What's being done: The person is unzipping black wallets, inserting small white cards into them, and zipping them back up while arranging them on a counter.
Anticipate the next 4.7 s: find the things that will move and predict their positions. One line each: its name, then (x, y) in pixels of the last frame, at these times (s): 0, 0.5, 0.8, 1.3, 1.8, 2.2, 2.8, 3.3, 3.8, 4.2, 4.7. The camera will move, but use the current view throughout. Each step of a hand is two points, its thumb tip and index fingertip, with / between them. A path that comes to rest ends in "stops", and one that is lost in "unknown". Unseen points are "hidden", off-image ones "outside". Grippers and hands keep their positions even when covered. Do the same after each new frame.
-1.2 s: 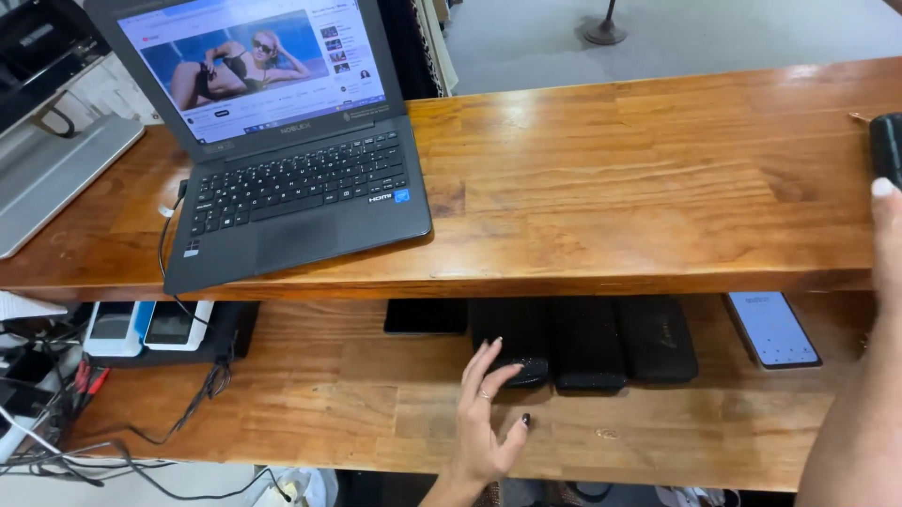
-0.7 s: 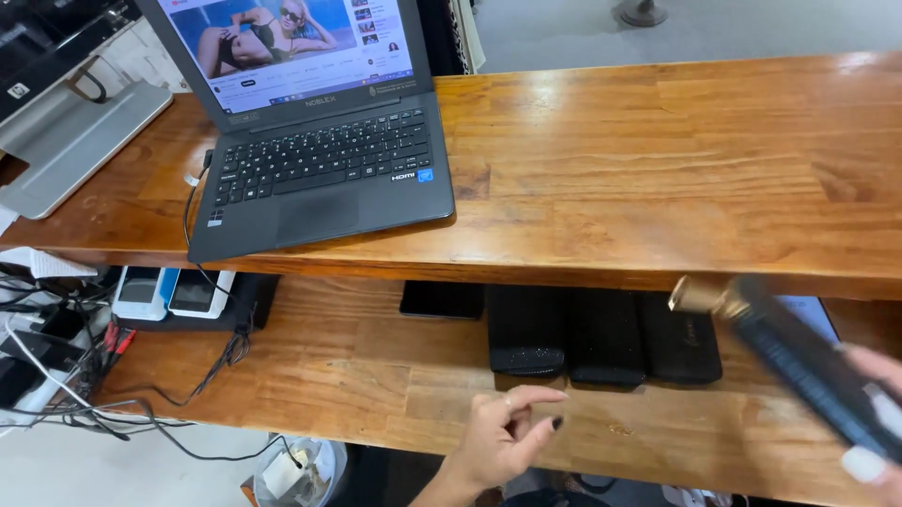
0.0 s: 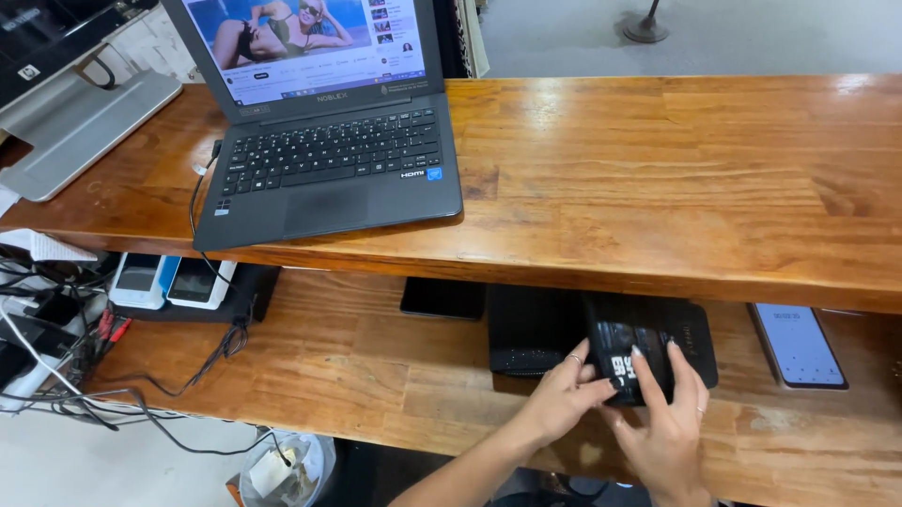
glossy black TRESHER wallet: (629, 349) (603, 335) (606, 333) (664, 362) (591, 213) (594, 210) (594, 210) (594, 210) (598, 213) (583, 217) (560, 210)
black speckled wallet with round logo: (530, 328) (530, 328) (530, 328) (530, 328) (530, 328) (530, 328) (539, 351) (592, 375) (791, 220) (737, 221) (716, 216)
left hand: (614, 385)/(617, 336) (532, 358)/(500, 311) (535, 360)/(521, 319) (614, 411)/(564, 329) (578, 236)/(531, 188) (522, 320)/(527, 302) (554, 391)/(548, 356) (557, 448)/(517, 313) (602, 280)/(603, 206) (550, 257)/(568, 220) (559, 305)/(546, 264)
right hand: (606, 401)/(635, 359) (585, 367)/(638, 320) (585, 367)/(640, 303) (723, 374)/(788, 331) (646, 195)/(639, 170) (691, 337)/(666, 304) (570, 361)/(575, 337) (661, 355)/(668, 313) (858, 223)/(901, 184) (732, 245)/(770, 179) (720, 310)/(758, 254)

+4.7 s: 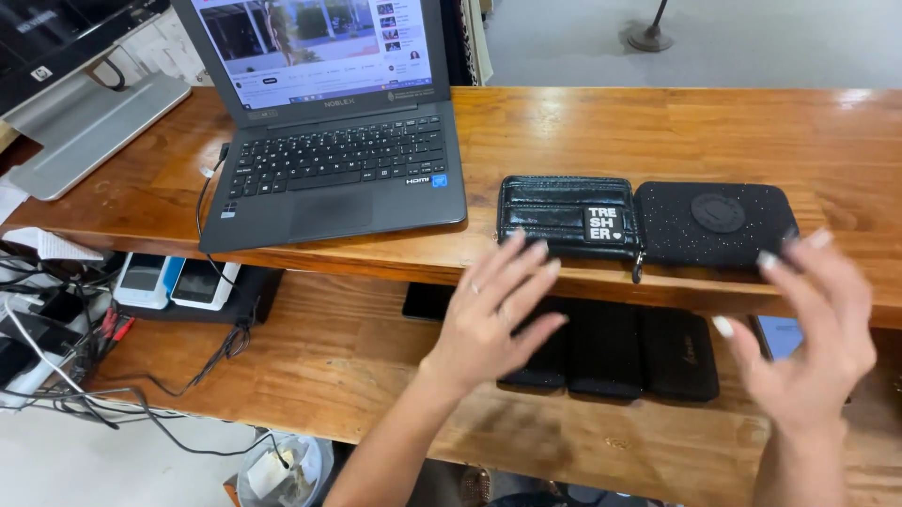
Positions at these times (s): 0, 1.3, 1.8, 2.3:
black speckled wallet with round logo: (603, 349) (605, 339) (578, 201) (581, 200)
left hand: (566, 311)/(554, 271) (558, 339)/(567, 334) (543, 240)/(547, 221) (524, 375)/(497, 328)
right hand: (728, 320)/(766, 265) (654, 415)/(652, 367) (650, 244)/(617, 225) (583, 378)/(594, 337)

